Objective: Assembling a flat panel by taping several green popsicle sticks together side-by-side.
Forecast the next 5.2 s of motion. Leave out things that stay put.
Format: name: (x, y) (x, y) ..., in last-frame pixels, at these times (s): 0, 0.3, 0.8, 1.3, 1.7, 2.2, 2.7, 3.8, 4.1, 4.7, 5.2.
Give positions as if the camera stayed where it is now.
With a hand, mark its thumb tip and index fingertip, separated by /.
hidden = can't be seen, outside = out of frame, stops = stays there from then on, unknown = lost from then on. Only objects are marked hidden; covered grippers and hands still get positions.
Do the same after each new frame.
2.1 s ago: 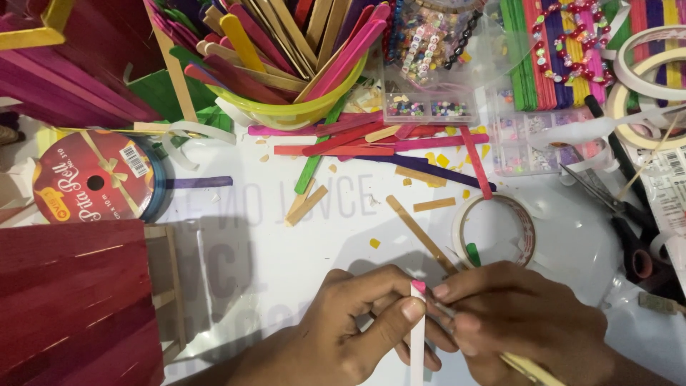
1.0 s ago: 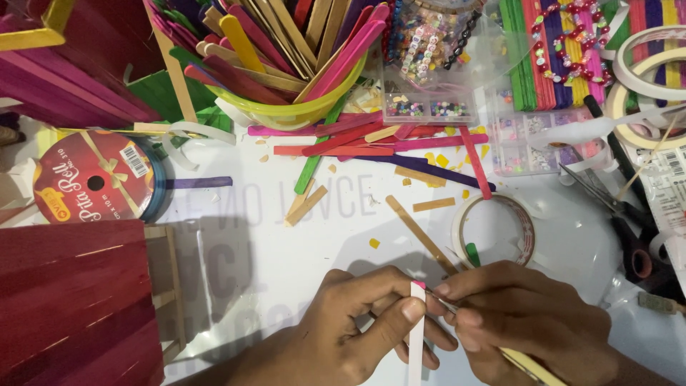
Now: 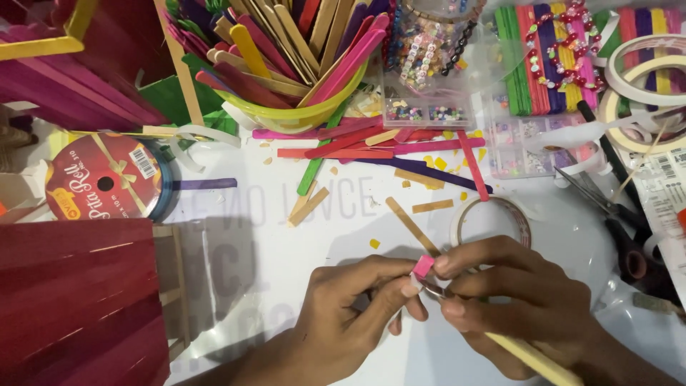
pink popsicle stick: (419, 273) (416, 273) (399, 310) (386, 285) (388, 302) (390, 310) (391, 312) (378, 315) (369, 317) (376, 315) (419, 271)
cream utility knife: (512, 343) (553, 325) (509, 348) (635, 324) outside (680, 209) (683, 174) (610, 220) stops
white tape backing strip: (414, 285) (403, 309) (386, 346) (436, 377) (536, 280) (655, 162) hidden hidden hidden hidden hidden
light green popsicle stick: (318, 157) (318, 157) (318, 157) (318, 157) (318, 157) (318, 157) (318, 157) (304, 170) (344, 158) (479, 255) (464, 286)
left hand: (412, 283)/(428, 273) (409, 281)/(423, 266) (409, 285)/(415, 279) (365, 235)/(383, 240) (383, 251)/(401, 252) (390, 260)/(403, 265) (393, 264)/(408, 268) (386, 270)/(403, 277) (378, 265)/(398, 272) (392, 270)/(410, 254) (410, 282)/(423, 263)
right hand: (454, 308)/(452, 308) (477, 305)/(483, 288) (432, 319)/(471, 339) outside (640, 245)/(662, 285) outside outside (326, 165)/(313, 169) (364, 159)/(358, 139) (470, 261)/(472, 245) (468, 289)/(454, 274)

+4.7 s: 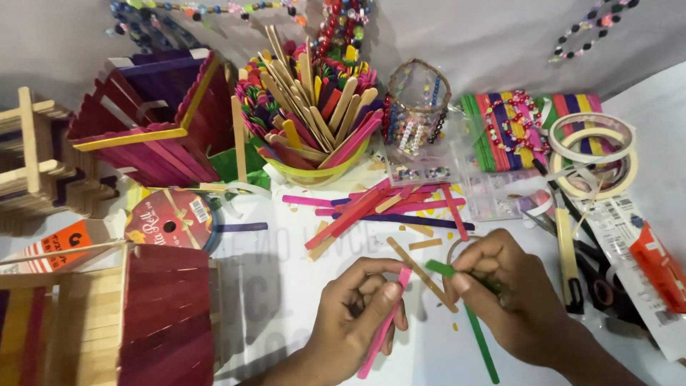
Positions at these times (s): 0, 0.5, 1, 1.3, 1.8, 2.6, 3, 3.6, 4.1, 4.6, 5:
pink popsicle stick: (384, 325) (416, 289) (419, 294) (419, 294) (421, 294) hidden hidden hidden hidden hidden hidden
light green popsicle stick: (463, 278) (452, 298) (434, 302) (432, 301) (430, 300) (428, 298) (425, 302) (428, 301) (416, 292) (418, 306) (402, 290)
left hand: (394, 286)/(408, 277) (409, 297)/(418, 282) (412, 306)/(417, 293) (414, 307)/(417, 294) (415, 308)/(417, 295) (414, 307)/(418, 304) (414, 309)/(415, 313) (424, 316)/(426, 301) (409, 297)/(409, 298) (416, 304)/(411, 299) (402, 288)/(400, 300)
right hand: (455, 280)/(456, 269) (453, 300)/(442, 290) (433, 309)/(443, 295) (428, 310)/(440, 293) (426, 307)/(439, 291) (428, 306)/(432, 293) (424, 308)/(428, 292) (429, 306)/(438, 297) (426, 300)/(428, 292) (420, 306)/(431, 304) (436, 289)/(438, 268)

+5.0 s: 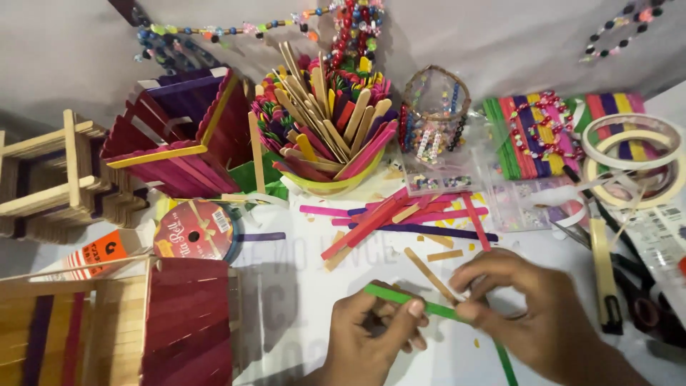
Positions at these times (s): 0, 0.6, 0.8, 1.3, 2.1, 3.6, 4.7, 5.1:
pink popsicle stick: hidden (395, 349) (393, 354) (388, 368) outside outside (364, 327) (367, 330)
light green popsicle stick: (420, 305) (413, 305) (418, 306) (425, 316) (425, 314) (427, 309) (372, 272) (376, 274)
green popsicle stick: (502, 354) (502, 354) (502, 354) (502, 354) (502, 354) (502, 354) (502, 354) (522, 339)
bunch of green popsicle sticks: hidden hidden hidden hidden hidden (330, 63) (462, 305) (424, 304)
left hand: (420, 302)/(418, 315) (399, 299)/(414, 300) (410, 306)/(418, 302) (410, 309)/(426, 308) (412, 313)/(428, 308) (412, 306)/(426, 302) (353, 276)/(371, 270) (356, 276)/(374, 270)
right hand: (456, 305)/(458, 283) (356, 86)/(351, 79) (370, 95)/(358, 87) (392, 97)/(369, 90) (298, 131)/(288, 110) (370, 28)/outside (504, 357)/(505, 354) (448, 326)/(459, 325)

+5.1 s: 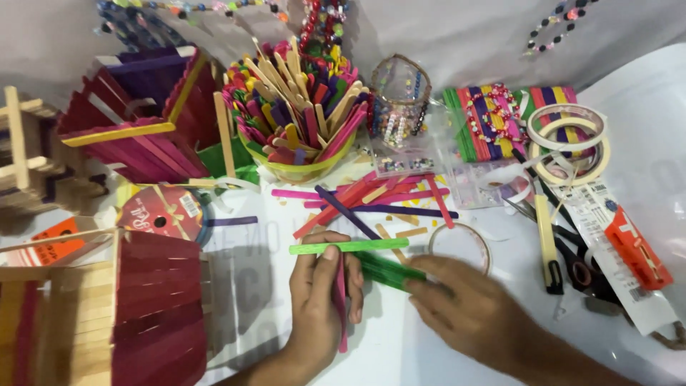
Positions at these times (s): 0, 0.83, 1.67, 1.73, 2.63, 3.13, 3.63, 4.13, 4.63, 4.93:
pink popsicle stick: (342, 299) (359, 291) (355, 287) (357, 285) (364, 293) (364, 280) (362, 285) (367, 288) hidden hidden
light green popsicle stick: (349, 247) (372, 247) (366, 237) (367, 240) (384, 251) (377, 243) (380, 253) (382, 256) (386, 262) (391, 264)
green popsicle stick: (478, 300) (520, 271) (397, 272) (399, 271) (388, 271) stops
bunch of green popsicle sticks: (394, 273) (377, 256) stops
left hand: (331, 249)/(348, 244) (357, 255)/(372, 239) (352, 251)/(365, 237) (355, 254)/(364, 236) (362, 269)/(378, 247) (359, 263)/(379, 234) (356, 266)/(379, 239) (359, 268)/(385, 245) (367, 271)/(388, 249) (372, 272)/(392, 253)
right hand: (417, 292)/(427, 291) (544, 289)/(540, 286) (428, 274)/(444, 279) (429, 274)/(446, 277) (422, 273)/(430, 278) (418, 272)/(422, 281) (422, 276)/(425, 283) (422, 275)/(425, 281) (420, 275)/(431, 282) (417, 282)/(425, 262)

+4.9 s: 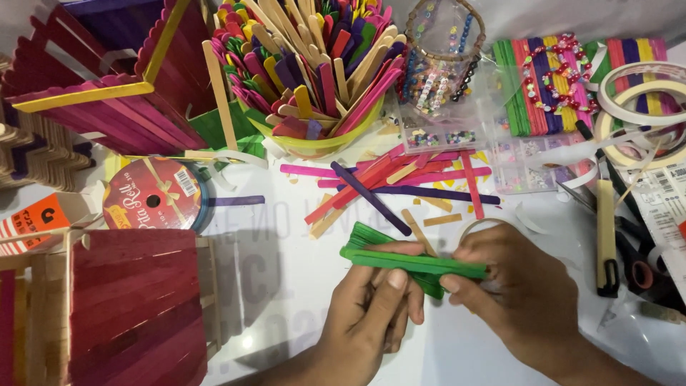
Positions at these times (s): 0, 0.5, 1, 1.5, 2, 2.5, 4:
left hand: (396, 272)/(420, 248) (403, 280)/(429, 252) (412, 288)/(424, 262) (411, 287)/(421, 264) (408, 286)/(423, 258) (400, 277)/(418, 258) (404, 272)/(411, 300)
right hand: (447, 281)/(459, 260) (437, 284)/(446, 277) (438, 285)/(448, 278) (441, 284)/(450, 281) (440, 284)/(452, 282) (444, 294)/(453, 275) (462, 283)/(457, 274)

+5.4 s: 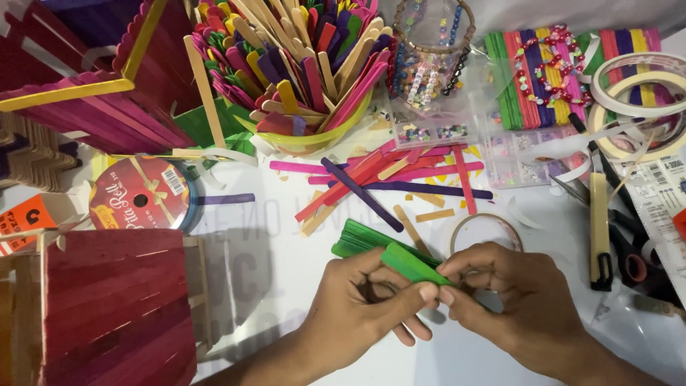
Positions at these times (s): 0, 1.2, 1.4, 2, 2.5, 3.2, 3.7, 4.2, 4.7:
pink popsicle stick: hidden hidden hidden (389, 360) (379, 360) hidden hidden (374, 323) (363, 289)
light green popsicle stick: (427, 269) (428, 273) (431, 274) (437, 285) (439, 282) (435, 289) (449, 352) (409, 259) (381, 227)
green popsicle stick: (422, 278) (424, 281) (428, 283) (434, 295) (437, 291) (431, 298) (441, 357) (407, 269) (381, 236)
bunch of green popsicle sticks: (385, 251) (385, 251) (385, 251) (385, 251) (385, 251) (385, 251) (392, 257) (399, 259) (410, 270)
left hand: (433, 289)/(424, 300) (427, 287)/(412, 305) (427, 292)/(417, 296) (435, 299)/(426, 310) (430, 292)/(417, 312) (429, 290)/(408, 314) (459, 372)/(439, 364) (386, 272)/(387, 282) (362, 248)/(367, 269)
right hand: (443, 295)/(444, 274) (442, 289)/(437, 271) (443, 291)/(435, 273) (440, 297)/(441, 288) (462, 275)/(444, 283) (447, 285)/(433, 285) (409, 273)/(411, 247) (424, 261)/(428, 253) (419, 274)/(421, 269)

